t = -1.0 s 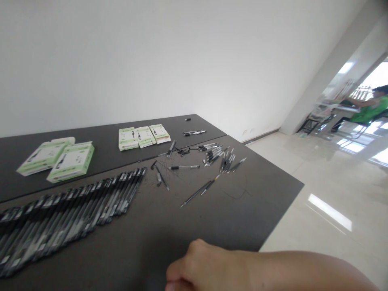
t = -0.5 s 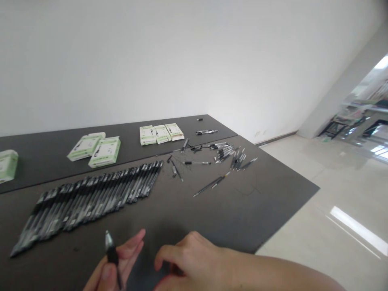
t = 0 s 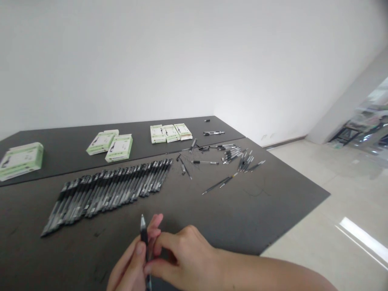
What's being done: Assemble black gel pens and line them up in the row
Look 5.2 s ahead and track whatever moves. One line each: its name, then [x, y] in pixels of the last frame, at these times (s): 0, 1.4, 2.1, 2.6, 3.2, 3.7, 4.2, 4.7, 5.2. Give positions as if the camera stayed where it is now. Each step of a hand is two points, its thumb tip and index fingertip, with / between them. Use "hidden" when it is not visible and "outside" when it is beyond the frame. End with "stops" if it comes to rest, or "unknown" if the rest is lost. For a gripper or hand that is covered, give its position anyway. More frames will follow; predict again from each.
black gel pen: [145, 251] [164, 182] [166, 177] stops
right hand: [143, 276]/[151, 259] [161, 179]/[168, 181] [164, 176]/[170, 176] [162, 181]/[169, 183] [155, 195]/[168, 187] [155, 193]/[168, 185] [161, 192]/[171, 186] [175, 174]/[185, 172] [189, 172]/[197, 170]

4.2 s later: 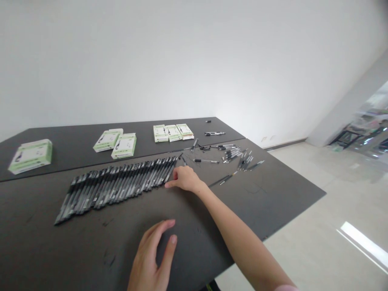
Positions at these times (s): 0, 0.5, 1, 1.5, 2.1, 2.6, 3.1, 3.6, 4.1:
left hand: [173, 236]/[172, 223] [173, 238]/[174, 225] [173, 239]/[174, 225] [174, 238]/[176, 225] [176, 241]/[179, 230] [177, 246]/[183, 235] [177, 246]/[183, 236] stops
right hand: [165, 187]/[174, 182] [179, 171]/[187, 169] [191, 170]/[199, 168] [191, 172]/[196, 171] [169, 184]/[176, 179] [177, 164]/[181, 168] [170, 172]/[178, 174] [171, 172]/[177, 175] [169, 173]/[174, 174]

